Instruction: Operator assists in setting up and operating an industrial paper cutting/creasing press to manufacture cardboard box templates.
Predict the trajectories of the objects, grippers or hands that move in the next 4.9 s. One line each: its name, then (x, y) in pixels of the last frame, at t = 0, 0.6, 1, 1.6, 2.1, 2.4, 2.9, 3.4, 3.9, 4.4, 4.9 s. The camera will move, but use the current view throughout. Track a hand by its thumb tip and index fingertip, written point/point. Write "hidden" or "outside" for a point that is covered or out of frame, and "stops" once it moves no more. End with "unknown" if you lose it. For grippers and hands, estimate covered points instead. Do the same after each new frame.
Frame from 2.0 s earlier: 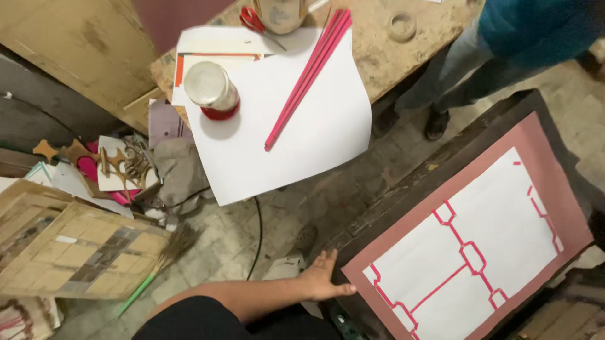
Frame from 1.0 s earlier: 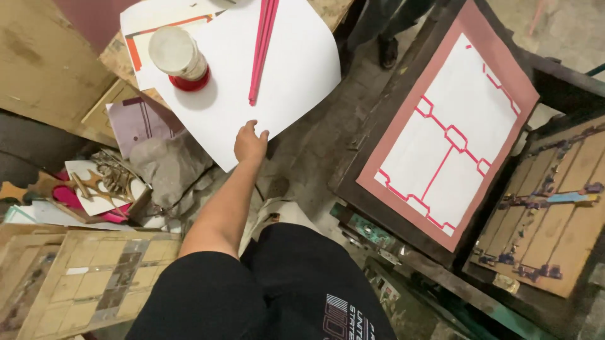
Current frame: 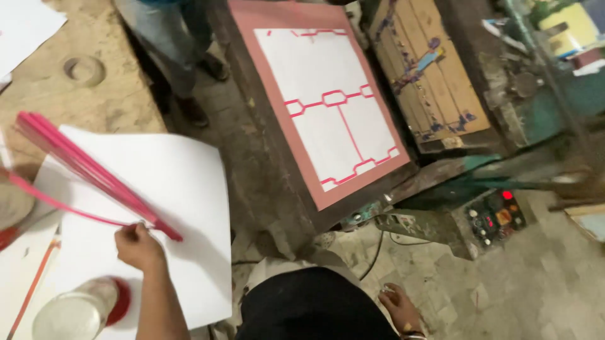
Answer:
single pink strip: (61, 206) outside outside outside (221, 186) (296, 206) (305, 239) (274, 284) (331, 281) (324, 253) (320, 293)
bundle of pink strips: (95, 173) (95, 173) (68, 188) (91, 198) (98, 191) stops
left hand: (138, 225)/(133, 231) (111, 228)/(109, 231) (89, 244)/(86, 247) outside (211, 279)/(210, 272) (216, 290)/(217, 280) (218, 284)/(212, 284) (240, 253)/(228, 235) (319, 251)/(321, 236) (314, 243)/(316, 231) (316, 242)/(319, 227)
right hand: (381, 295)/(386, 285) (181, 251)/(181, 204) (130, 238)/(133, 202) (174, 252)/(173, 205) (221, 280)/(203, 267) (243, 267)/(235, 254) (231, 274)/(224, 255) (298, 268)/(281, 223) (345, 261)/(333, 214) (318, 260)/(328, 220) (326, 249)/(321, 219)

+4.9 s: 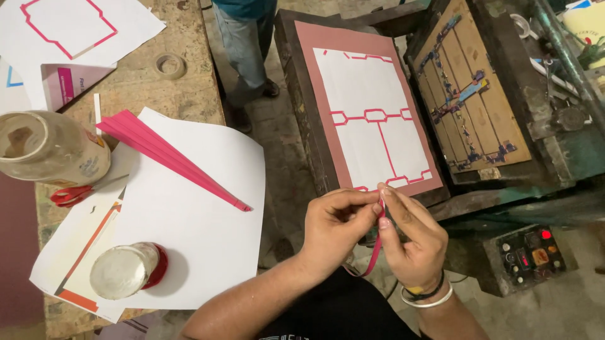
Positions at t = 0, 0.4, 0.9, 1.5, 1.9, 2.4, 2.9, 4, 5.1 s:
single pink strip: (375, 253) (380, 236) (382, 216) (375, 205) (364, 215) (279, 182) (339, 215) (249, 285) outside
left hand: (376, 209)/(380, 197) (368, 196)/(375, 187) (357, 187)/(362, 167) (326, 170)/(322, 147) (339, 216)/(333, 196) (250, 190)/(253, 182) (331, 220)/(334, 216) (226, 310)/(214, 296) outside
right hand: (384, 216)/(386, 186) (375, 221)/(385, 198) (375, 210)/(379, 198) (385, 214)/(390, 205) (376, 217)/(384, 213) (381, 228)/(400, 200) (413, 256)/(427, 238) (332, 236)/(324, 216) (88, 315)/(94, 279)

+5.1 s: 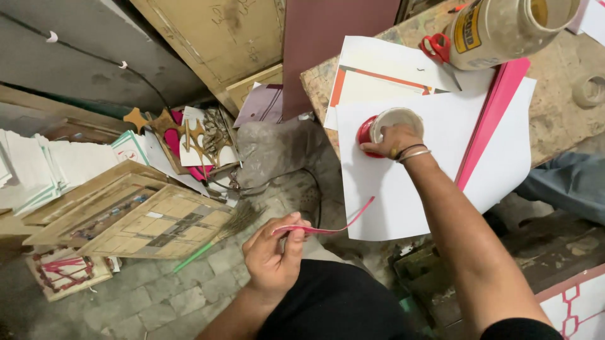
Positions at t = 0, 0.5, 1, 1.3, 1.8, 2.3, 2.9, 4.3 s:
single pink strip: (331, 231) (333, 202) (490, 258) (585, 336) outside (538, 271) (322, 158) (375, 153)
left hand: (300, 229)/(295, 214) (310, 195)/(311, 179) (481, 239)/(484, 222) (576, 305)/(577, 292) outside (475, 164)/(473, 158) (276, 178)/(232, 157) (372, 154)/(376, 143)
right hand: (363, 148)/(384, 137) (382, 136)/(391, 137) (488, 287)/(502, 270) outside outside outside (401, 225)/(407, 222) (455, 151)/(418, 144)

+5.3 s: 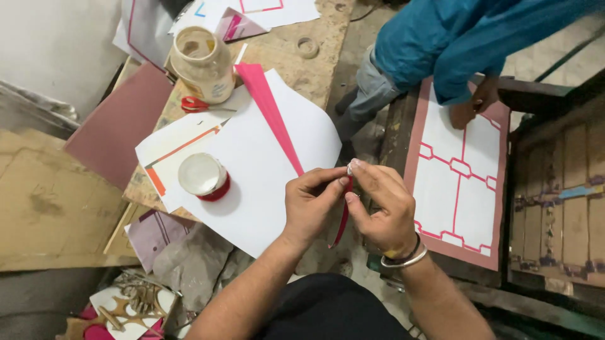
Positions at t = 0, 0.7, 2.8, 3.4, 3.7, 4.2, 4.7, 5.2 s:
single pink strip: (345, 215) (415, 197) (290, 222) (257, 205) (270, 194) (385, 235) (504, 256) (514, 206)
left hand: (342, 179)/(346, 171) (388, 168)/(390, 155) unknown
right hand: (351, 194)/(353, 163) (394, 198)/(406, 178) (399, 263)/(396, 258) (411, 236)/(414, 241) (415, 245)/(421, 248) (469, 321)/(478, 327) (560, 320)/(570, 327) (569, 267)/(578, 269)

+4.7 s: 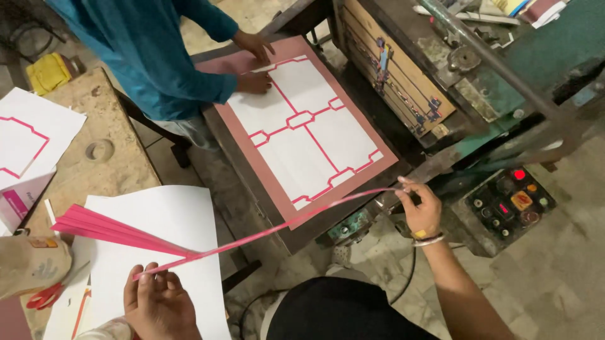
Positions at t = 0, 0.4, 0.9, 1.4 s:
single pink strip: (276, 229) (264, 173) (230, 161) (160, 117)
left hand: (139, 278)/(136, 272) (146, 228)/(140, 224) (126, 211)/(123, 207) (95, 229)/(92, 218)
right hand: (399, 191)/(406, 189) (378, 142)/(384, 137) (351, 121)/(353, 116) (327, 130)/(329, 117)

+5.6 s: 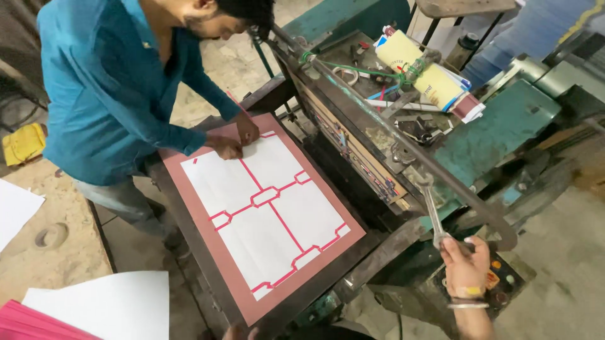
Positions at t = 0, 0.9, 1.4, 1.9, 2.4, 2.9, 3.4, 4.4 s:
steel wrench: (434, 215) (199, 307) (222, 318) (230, 326) (222, 313) (188, 328) (207, 320) (211, 313)
left hand: (259, 319)/(240, 308) (192, 311)/(210, 319) (214, 319)/(230, 327) (221, 323)/(230, 324) (215, 307)/(233, 325) (195, 308)/(200, 315) (207, 301)/(213, 313) (215, 296)/(212, 295)
right hand: (449, 242)/(465, 237) (433, 210)/(468, 209) unknown

